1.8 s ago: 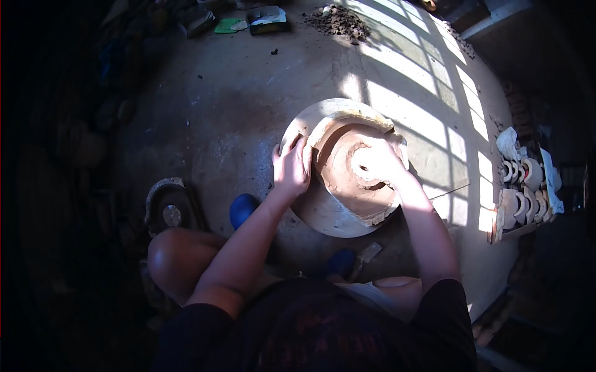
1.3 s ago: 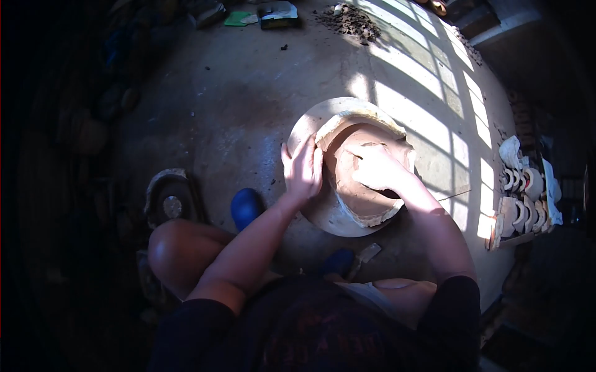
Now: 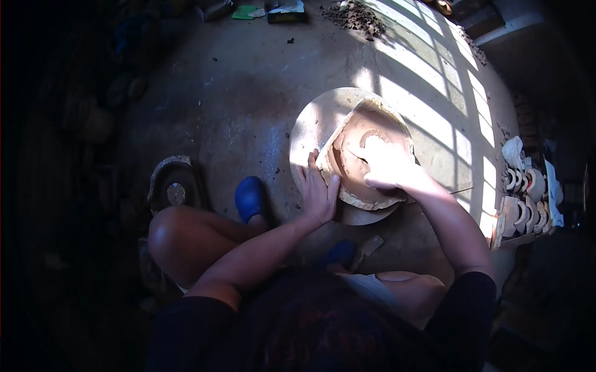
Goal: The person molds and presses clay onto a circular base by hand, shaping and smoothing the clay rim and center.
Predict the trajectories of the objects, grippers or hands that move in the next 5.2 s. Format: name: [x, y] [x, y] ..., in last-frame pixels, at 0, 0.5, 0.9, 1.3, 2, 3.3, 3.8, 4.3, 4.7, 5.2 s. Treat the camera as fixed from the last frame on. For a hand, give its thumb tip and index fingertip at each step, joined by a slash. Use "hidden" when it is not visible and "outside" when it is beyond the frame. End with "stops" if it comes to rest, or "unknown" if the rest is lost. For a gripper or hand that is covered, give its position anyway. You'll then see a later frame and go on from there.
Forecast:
plaster mold lined with clay: [367, 154] [367, 160] [366, 158] [366, 156] [365, 151] [377, 157] [371, 156] [377, 155] [390, 167] [397, 174]
round pottery turntable: [352, 156] [352, 157] [353, 157] [352, 157] [355, 155] [365, 163] [360, 162] [365, 164] [379, 175] [390, 185]
left hand: [338, 178]/[311, 153] [335, 173]/[310, 152] [328, 155]/[305, 136] [336, 161]/[321, 136] [325, 156]/[311, 136] [338, 130]/[334, 117] [328, 129]/[326, 114] [339, 128]/[330, 112] [371, 140]/[361, 120] [375, 151]/[375, 155]
right hand: [371, 173]/[358, 152] [371, 176]/[358, 155] [371, 176]/[359, 154] [369, 174]/[350, 153] [373, 174]/[347, 150] [410, 202]/[409, 203] [386, 209]/[395, 183] [365, 218]/[362, 213] [434, 213]/[432, 209] [423, 218]/[432, 206]

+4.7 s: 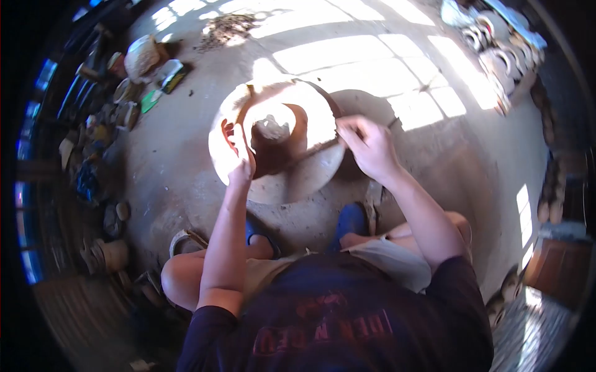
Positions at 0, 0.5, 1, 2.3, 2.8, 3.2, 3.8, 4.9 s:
plaster mold lined with clay: [280, 127] [286, 128] [268, 125] [275, 134] [276, 130] [276, 136] [272, 132] [275, 127]
left hand: [238, 126]/[225, 119] [241, 132]/[248, 134] [225, 140]/[228, 142] [214, 162]/[215, 164] [214, 165]/[219, 162] [263, 182]/[260, 174] [236, 175]/[232, 171] [236, 164]/[231, 158]
right hand: [343, 129]/[343, 127] [362, 139]/[361, 121] [422, 202]/[423, 200] [334, 136]/[332, 133] [302, 83]/[292, 83] [261, 116]/[253, 106] [255, 119]/[245, 115] [255, 122]/[244, 121]

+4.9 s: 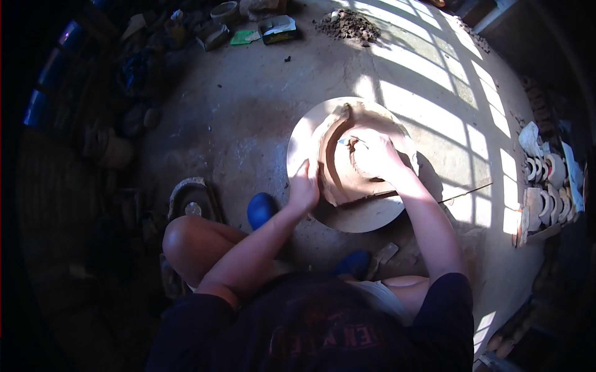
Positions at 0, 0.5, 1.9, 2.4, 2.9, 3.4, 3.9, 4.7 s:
small blue-gray scraper: [346, 141] hidden [382, 273] [405, 306] hidden hidden hidden hidden
small lump of brown clay: [353, 142] [357, 147] [369, 261] [386, 292] [389, 330] [385, 308] [367, 266] outside
left hand: [314, 165]/[310, 155] [314, 153]/[314, 148] [372, 247]/[375, 248] [392, 275]/[395, 280] [401, 322]/[396, 316] [388, 304]/[380, 297] [369, 265]/[361, 264] [321, 104]/[324, 110]
right hand: [361, 145]/[351, 136] [362, 154]/[353, 141] [377, 275]/[383, 256] [402, 307]/[422, 292] [386, 339]/[401, 329] [375, 316]/[390, 307] [353, 272]/[361, 255] [388, 367]/[384, 369]

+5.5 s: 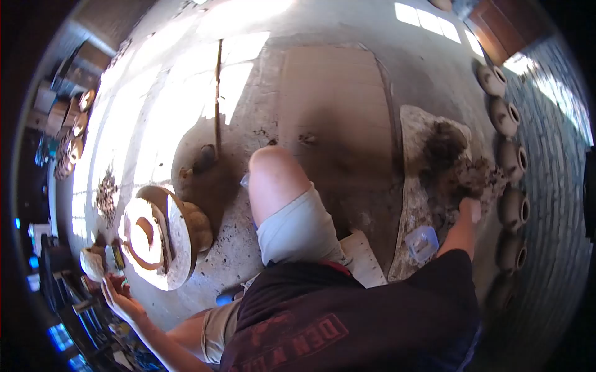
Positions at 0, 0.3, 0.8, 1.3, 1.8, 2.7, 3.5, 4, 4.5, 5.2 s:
small lump of brown clay: hidden hidden [150, 254] [143, 292] [158, 283] [175, 281] [148, 279] stops
left hand: [105, 278]/[108, 273] [102, 279]/[108, 276] [126, 234]/[141, 220] [130, 284]/[140, 259] [146, 280]/[162, 267] [165, 276]/[182, 281] [146, 275]/[145, 276] stops
right hand: [469, 200]/[471, 205] [459, 169]/[456, 180] [166, 296]/[151, 264] [151, 316]/[133, 294] [162, 288]/[148, 271] [178, 281]/[169, 273] [157, 270]/[153, 268] [157, 265]/[154, 262] [160, 256]/[156, 254] [172, 235]/[159, 229]

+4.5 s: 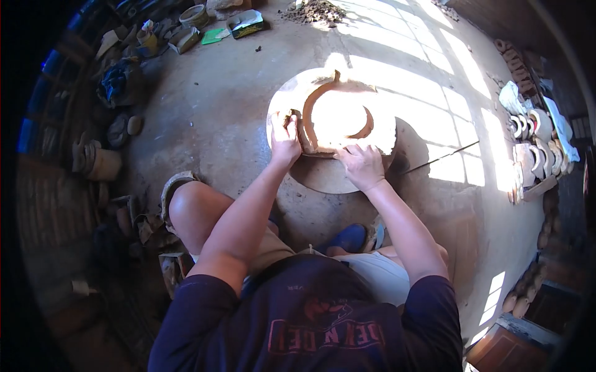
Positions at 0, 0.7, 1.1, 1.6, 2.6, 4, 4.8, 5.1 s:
small lump of brown clay: [288, 120] [290, 124] [292, 129] [297, 140] [343, 183] [286, 123] hidden hidden
left hand: [294, 118]/[289, 112] [293, 121]/[287, 113] [295, 127]/[291, 119] [303, 138]/[290, 133] [350, 170]/[349, 185] [293, 118]/[281, 113] [287, 103]/[284, 101] [287, 105]/[284, 101]
right hand: [341, 158]/[340, 150] [366, 175]/[366, 150] [366, 169]/[376, 148] [334, 178]/[343, 148] [340, 188]/[349, 171] [340, 141]/[350, 138] [347, 141]/[356, 92] [344, 139]/[352, 90]

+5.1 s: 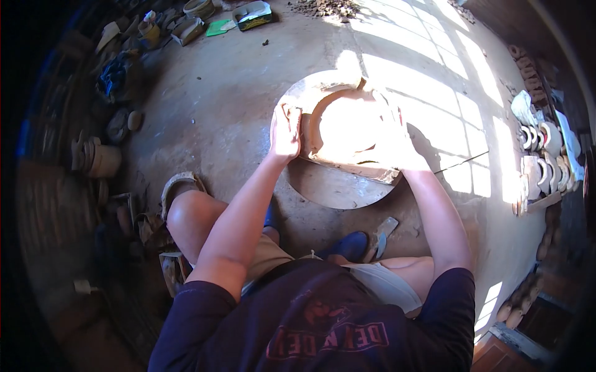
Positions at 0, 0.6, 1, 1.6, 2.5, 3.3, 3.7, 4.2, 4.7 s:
small lump of brown clay: hidden hidden hidden [348, 205] [374, 204] [363, 212] [358, 215] [334, 191] [321, 162]
left hand: [296, 111]/[292, 106] [299, 123]/[294, 116] [302, 131]/[293, 123] [355, 201]/[349, 207] [356, 158]/[388, 163] [360, 200]/[366, 163] [354, 187]/[361, 155] [333, 162]/[315, 136] [306, 152]/[289, 131]
right hand: [357, 154]/[369, 100] [337, 135]/[358, 99] [345, 136]/[349, 119] [346, 211]/[349, 196] [364, 232]/[379, 167] [394, 218]/[378, 173] [392, 223]/[371, 178] [336, 195]/[328, 174] [324, 172]/[325, 160]

